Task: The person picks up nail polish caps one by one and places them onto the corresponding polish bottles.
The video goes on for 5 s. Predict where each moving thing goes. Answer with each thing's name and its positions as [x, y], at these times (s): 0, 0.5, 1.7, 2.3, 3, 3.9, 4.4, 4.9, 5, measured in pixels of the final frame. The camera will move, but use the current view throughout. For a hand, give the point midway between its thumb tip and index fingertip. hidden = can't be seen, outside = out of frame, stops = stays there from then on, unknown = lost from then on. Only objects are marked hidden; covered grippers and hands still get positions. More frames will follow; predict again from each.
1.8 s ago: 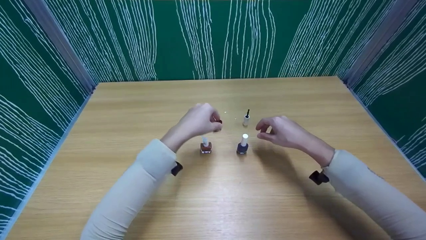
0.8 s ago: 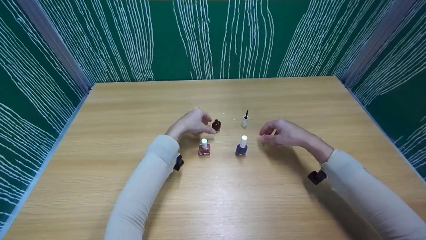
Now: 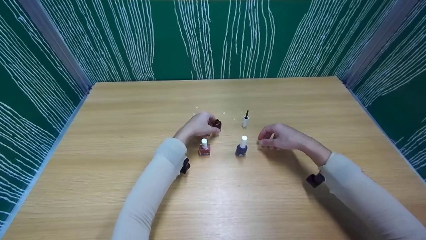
dark red nail polish bottle: [217, 125] [217, 126] [199, 128] [191, 132] [191, 125] [212, 156] [222, 171] stops
left hand: [228, 127] [228, 126] [210, 131] [204, 134] [204, 127] [224, 158] [234, 172] stops
right hand: [268, 142] [269, 143] [268, 145] [266, 136] [265, 125] [257, 116] [252, 118] [250, 122] [250, 122]

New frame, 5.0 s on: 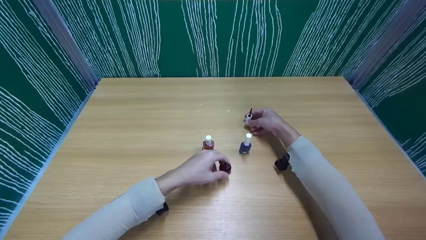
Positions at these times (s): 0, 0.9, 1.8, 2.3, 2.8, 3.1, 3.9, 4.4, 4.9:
dark red nail polish bottle: [226, 168] [227, 168] [233, 160] [239, 160] stops
white nail polish cap with brush: [248, 119] [251, 120] [267, 122] [278, 130] [277, 139] [275, 142] [271, 146] stops
left hand: [238, 170] [239, 170] [246, 162] [252, 162] stops
right hand: [254, 120] [256, 121] [272, 124] [281, 132] [282, 141] [280, 143] [275, 147] stops

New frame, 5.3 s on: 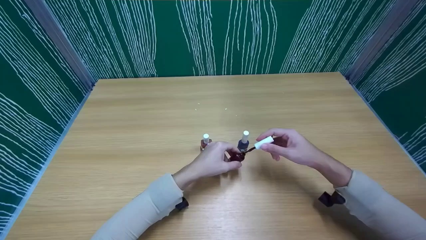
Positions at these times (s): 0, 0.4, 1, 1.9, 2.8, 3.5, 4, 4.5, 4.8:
white nail polish cap with brush: [264, 142] [263, 143] [260, 146] [256, 147] [254, 151] [251, 152] [250, 153] stops
right hand: [269, 144] [268, 145] [265, 147] [261, 149] [259, 153] [263, 151] [261, 151] [262, 152] [264, 153]

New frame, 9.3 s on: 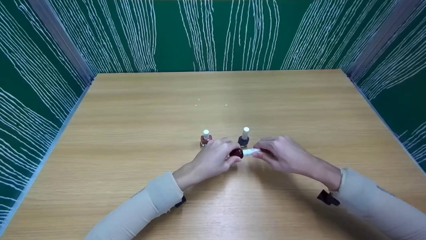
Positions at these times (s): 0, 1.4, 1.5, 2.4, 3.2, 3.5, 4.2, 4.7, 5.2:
dark red nail polish bottle: [236, 153] [237, 152] [237, 152] [236, 154] [249, 150] [250, 150] [251, 149] [274, 136] [282, 135]
white nail polish cap with brush: [251, 151] [253, 150] [253, 150] [251, 151] [262, 146] [263, 148] [267, 146] [284, 126] [291, 127]
left hand: [249, 154] [251, 153] [250, 152] [249, 156] [260, 151] [261, 150] [265, 149] [284, 134] [290, 134]
right hand: [263, 154] [261, 152] [260, 152] [258, 153] [271, 150] [277, 150] [281, 144] [291, 140] [296, 137]

